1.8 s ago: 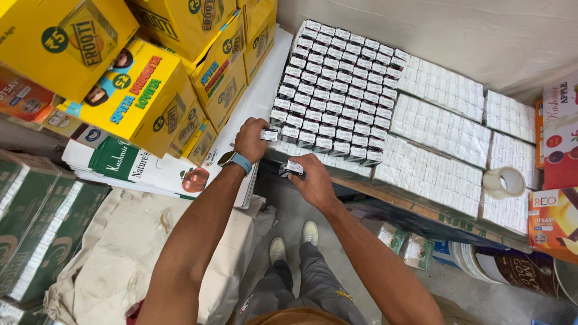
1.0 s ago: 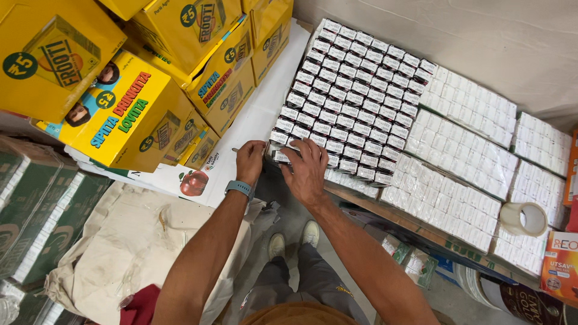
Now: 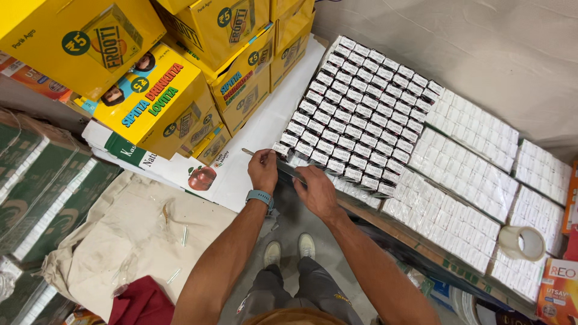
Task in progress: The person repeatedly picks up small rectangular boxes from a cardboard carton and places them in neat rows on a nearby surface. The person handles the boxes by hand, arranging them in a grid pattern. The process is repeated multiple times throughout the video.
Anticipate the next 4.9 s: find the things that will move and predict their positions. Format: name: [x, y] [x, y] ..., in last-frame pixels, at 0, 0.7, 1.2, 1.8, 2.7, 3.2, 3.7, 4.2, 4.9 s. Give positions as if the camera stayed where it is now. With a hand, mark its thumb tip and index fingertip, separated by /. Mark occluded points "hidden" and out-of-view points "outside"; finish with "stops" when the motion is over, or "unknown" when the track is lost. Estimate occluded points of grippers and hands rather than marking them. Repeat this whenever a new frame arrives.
left hand: [272, 152]/[271, 150] [271, 153]/[266, 151] [213, 256]/[204, 239] outside outside outside outside outside outside
right hand: [293, 181]/[292, 172] [296, 188]/[297, 171] [274, 230]/[264, 211] outside outside outside outside outside outside

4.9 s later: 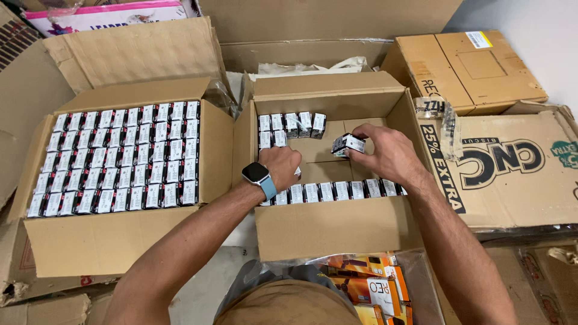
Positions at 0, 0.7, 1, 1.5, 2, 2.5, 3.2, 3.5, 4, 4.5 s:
small black juice carton with white top: [296, 171] [309, 260] outside outside outside hidden outside outside outside outside
small black juice carton with white top: [349, 145] [361, 285] outside outside outside outside outside outside hidden hidden
left hand: [295, 173]/[288, 169] [308, 257]/[323, 231] outside outside outside unknown
right hand: [352, 154]/[353, 137] [375, 285]/[372, 267] outside outside unknown

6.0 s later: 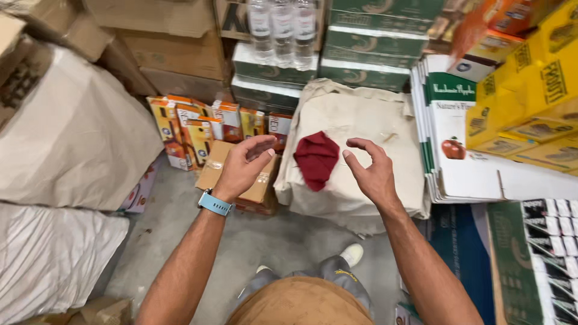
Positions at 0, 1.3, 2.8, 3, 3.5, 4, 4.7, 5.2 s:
small black juice carton with white top: hidden hidden outside outside outside outside outside [122, 154]
small black juice carton with white top: hidden hidden hidden hidden outside outside outside [158, 164]
left hand: [272, 153]/[274, 137] outside outside outside outside outside outside [115, 151]/[131, 137]
right hand: [346, 154]/[348, 142] outside outside outside outside outside outside [147, 164]/[162, 144]

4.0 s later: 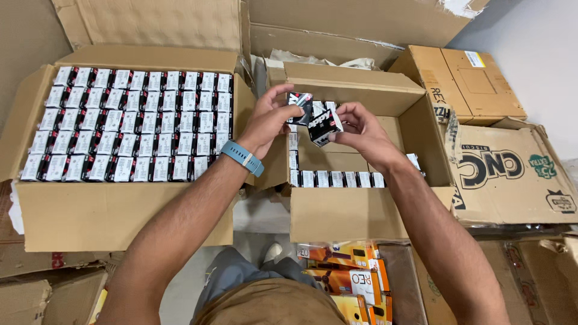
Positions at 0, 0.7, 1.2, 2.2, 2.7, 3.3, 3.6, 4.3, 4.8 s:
small black juice carton with white top: [301, 107] [293, 272] outside outside outside outside outside stops
small black juice carton with white top: [324, 124] [340, 314] outside hidden outside outside outside stops
left hand: [301, 114]/[293, 88] [293, 282]/[308, 238] outside outside outside outside outside outside unknown
right hand: [329, 137]/[335, 111] [335, 318]/[351, 290] outside unknown

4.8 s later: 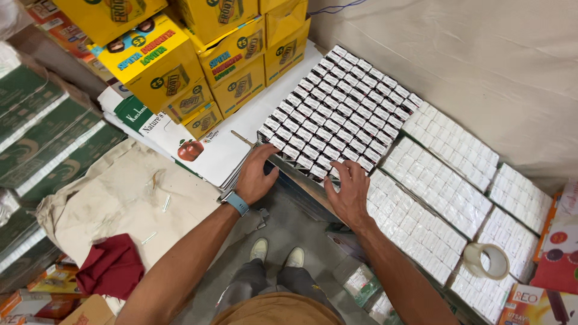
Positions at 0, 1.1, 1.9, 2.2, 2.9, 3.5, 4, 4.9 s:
left hand: [275, 168]/[279, 150] outside outside unknown
right hand: [328, 179]/[331, 165] outside outside outside outside outside outside unknown

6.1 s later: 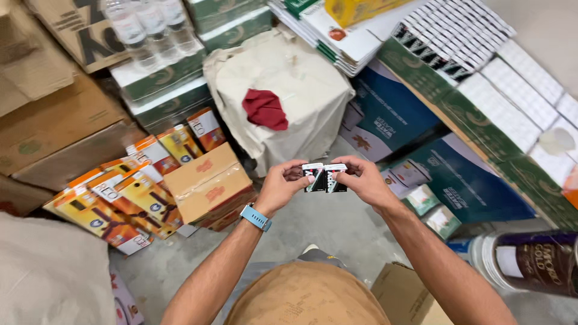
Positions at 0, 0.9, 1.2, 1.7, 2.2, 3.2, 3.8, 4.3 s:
small black juice carton with white top: [313, 177] [460, 92] [465, 72] [463, 63] [466, 55] [466, 55] hidden hidden
small black juice carton with white top: [335, 177] [472, 103] [478, 76] [477, 67] [475, 64] [477, 56] [477, 56] hidden
left hand: [315, 179]/[309, 162] [440, 111]/[446, 103] [442, 89]/[451, 81] [439, 78]/[447, 71] [442, 74]/[451, 67] [445, 60]/[450, 50] [408, 34]/[403, 21] [289, 126]/[283, 115]
right hand: [330, 177]/[330, 163] [454, 123]/[460, 112] [463, 95]/[468, 87] [459, 87]/[466, 79] [457, 88]/[467, 74] [472, 82]/[482, 72] [451, 30]/[452, 21] [318, 94]/[311, 84]

